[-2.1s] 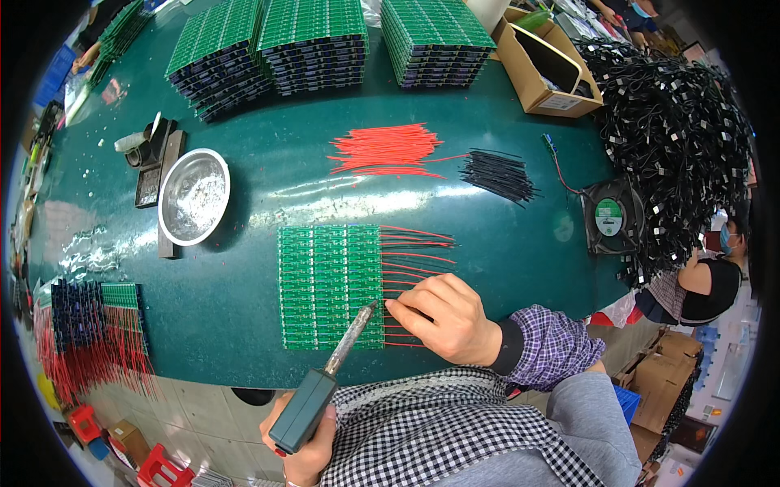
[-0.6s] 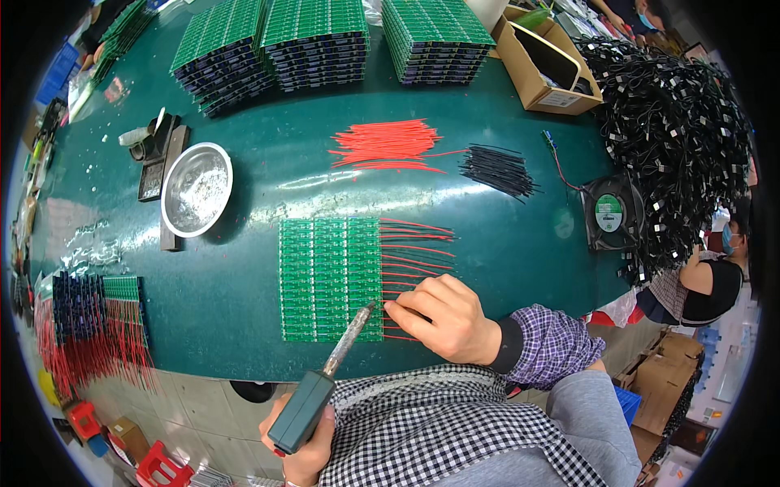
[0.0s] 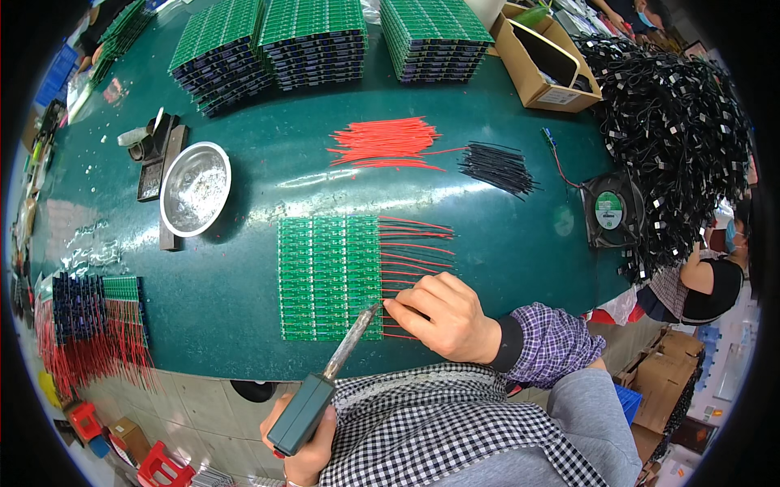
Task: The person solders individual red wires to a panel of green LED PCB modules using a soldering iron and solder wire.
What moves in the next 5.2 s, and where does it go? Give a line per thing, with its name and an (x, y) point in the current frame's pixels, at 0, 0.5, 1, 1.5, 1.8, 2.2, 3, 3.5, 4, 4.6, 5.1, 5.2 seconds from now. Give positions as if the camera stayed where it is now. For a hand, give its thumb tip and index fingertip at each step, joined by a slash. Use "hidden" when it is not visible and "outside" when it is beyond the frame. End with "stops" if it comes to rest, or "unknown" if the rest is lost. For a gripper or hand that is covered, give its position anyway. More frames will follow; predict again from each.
dark green soldering gun: (316, 391) (312, 392) (314, 394) (319, 396) (309, 396) (325, 381) (188, 269) (285, 309) (274, 321) (277, 329) (272, 336) (267, 346)
left hand: (330, 411)/(309, 396) (328, 412)/(307, 398) (329, 413)/(308, 401) (332, 417)/(318, 406) (327, 416)/(308, 405) (340, 402)/(319, 387) (216, 299)/(201, 295) (306, 337)/(293, 333) (303, 345)/(283, 335) (302, 350)/(279, 341) (290, 360)/(249, 365) (299, 368)/(272, 358)
right hand: (405, 316)/(397, 305) (406, 316)/(396, 303) (403, 322)/(393, 310) (404, 322)/(393, 310) (403, 319)/(392, 307) (419, 320)/(404, 307) (461, 306)/(463, 304) (464, 299)/(467, 299) (459, 303)/(458, 301) (469, 269)/(479, 275) (398, 153)/(390, 143) (392, 141)/(383, 129)

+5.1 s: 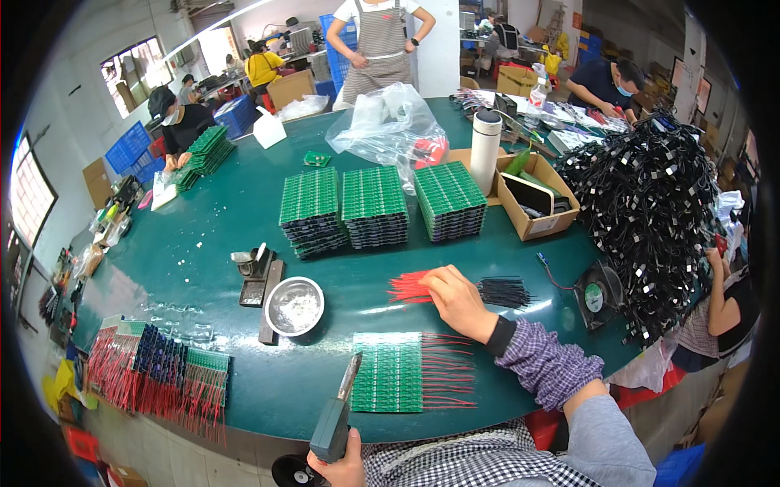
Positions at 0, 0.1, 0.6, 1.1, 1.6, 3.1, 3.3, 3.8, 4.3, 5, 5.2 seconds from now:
dark green soldering gun: (336, 413) (334, 413) (340, 407) (351, 400) (351, 402) (360, 466) (369, 464) (376, 462) (373, 465) stops
small bunch of black wires: hidden hidden hidden (490, 290) (488, 285) (425, 398) stops
left hand: (349, 430)/(312, 433) (357, 430)/(336, 424) (352, 426)/(311, 429) (365, 417)/(351, 415) (364, 418)/(350, 415) (377, 482)/(359, 476) (380, 478)/(368, 471) stops
right hand: (431, 290)/(426, 283) (427, 282)/(421, 274) (500, 280)/(491, 271) (500, 283)/(495, 279) (497, 279)/(496, 277) (438, 405)/(431, 398) (440, 407)/(430, 398) stops

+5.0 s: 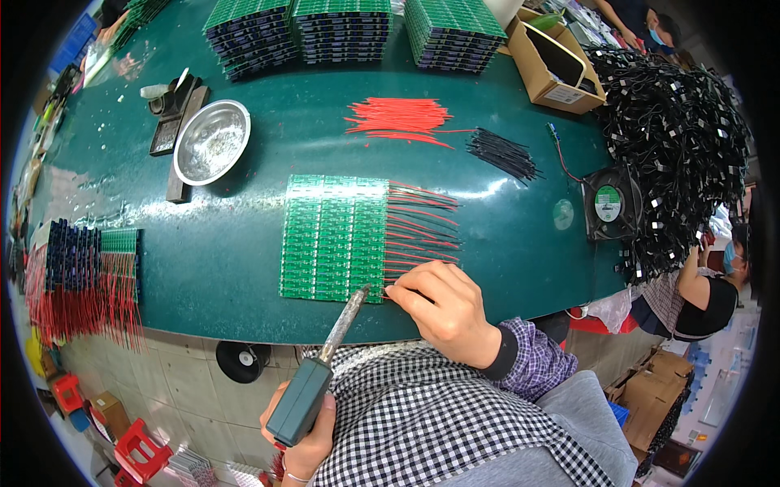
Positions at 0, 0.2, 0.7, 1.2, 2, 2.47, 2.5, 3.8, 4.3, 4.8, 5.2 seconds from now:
dark green soldering gun: (312, 375) (313, 376) (320, 377) (314, 381) (317, 379) (313, 380) (313, 380) (318, 383) (306, 388) (316, 384) (306, 390)

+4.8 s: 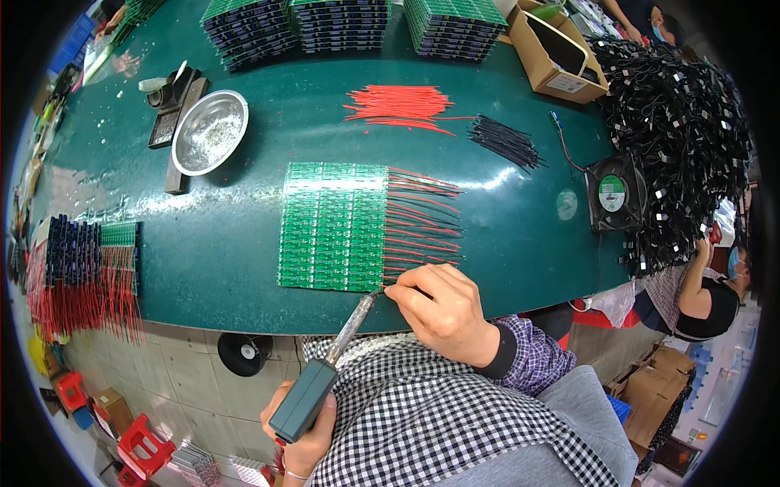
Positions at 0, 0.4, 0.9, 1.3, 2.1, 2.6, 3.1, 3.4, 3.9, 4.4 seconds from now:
dark green soldering gun: (316, 375) (306, 381) (270, 345) (176, 192) (235, 240) (231, 253) (223, 271) stops
small bunch of red wires: hidden hidden hidden hidden hidden hidden (394, 110) (419, 100) (393, 113) (382, 106)
left hand: (325, 400)/(313, 391) (322, 401)/(310, 394) (294, 368)/(272, 354) (194, 223)/(187, 228) (249, 269)/(222, 269) (252, 281)/(225, 276) (243, 287)/(236, 298) (245, 293)/(223, 283) (250, 295)/(222, 279) (253, 288)/(232, 295)
right hand: (402, 297)/(398, 292) (401, 297)/(396, 292) (406, 299)/(397, 293) (409, 299)/(398, 292) (435, 304)/(433, 299) (439, 167)/(440, 163) (410, 124)/(410, 119) (433, 103)/(432, 100) (404, 121)/(407, 115) (401, 104)/(392, 97)

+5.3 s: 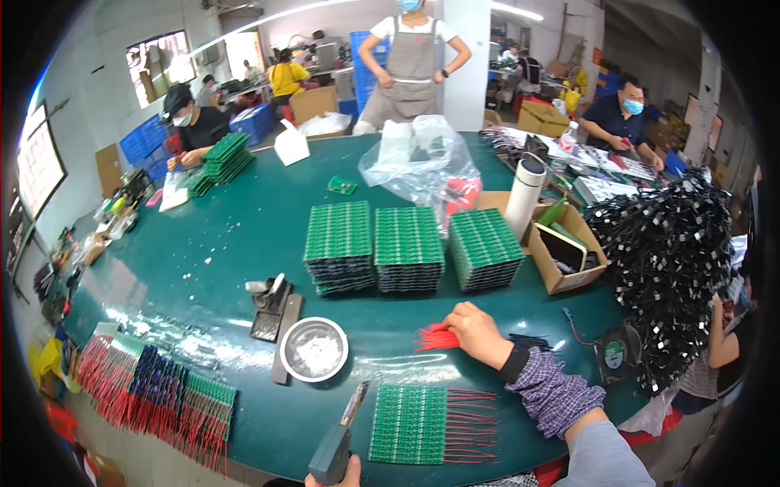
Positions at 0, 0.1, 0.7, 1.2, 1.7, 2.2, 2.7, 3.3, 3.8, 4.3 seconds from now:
dark green soldering gun: (338, 437) (340, 435) (343, 432) (341, 435) (346, 423) (342, 407) (342, 411) (342, 416) (340, 427) (345, 433)
right hand: (458, 326)/(452, 325) (457, 325)/(453, 325) (456, 323)/(453, 324) (460, 324)/(454, 323) (459, 359)/(460, 360) (444, 366)/(445, 363) (448, 369)/(447, 366) (451, 374)/(455, 370) (456, 377)/(456, 373) (465, 375)/(466, 370)

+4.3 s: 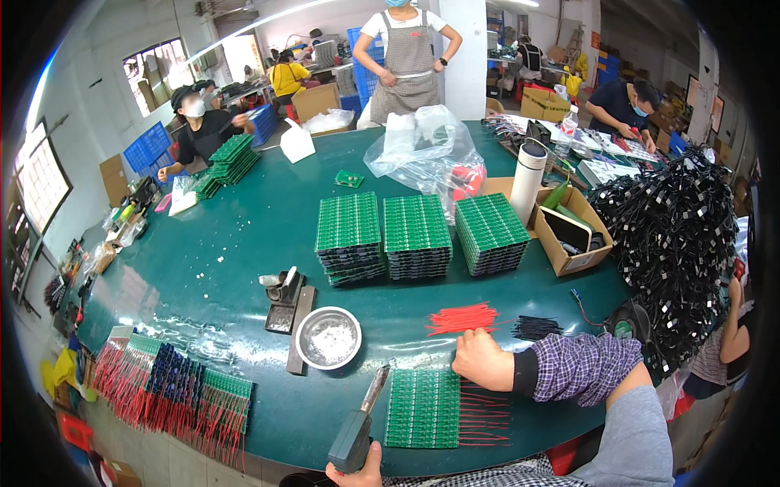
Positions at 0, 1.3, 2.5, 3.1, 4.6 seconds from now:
dark green soldering gun: (357, 425) (361, 421) (365, 426) (389, 434) (387, 441)
left hand: (378, 442)/(359, 439) (380, 441)/(357, 434) (386, 450)/(360, 434) (403, 451)/(385, 444) (397, 458)/(373, 450)
right hand: (473, 363)/(474, 358) (472, 365)/(476, 359) (454, 379)/(442, 371) stops

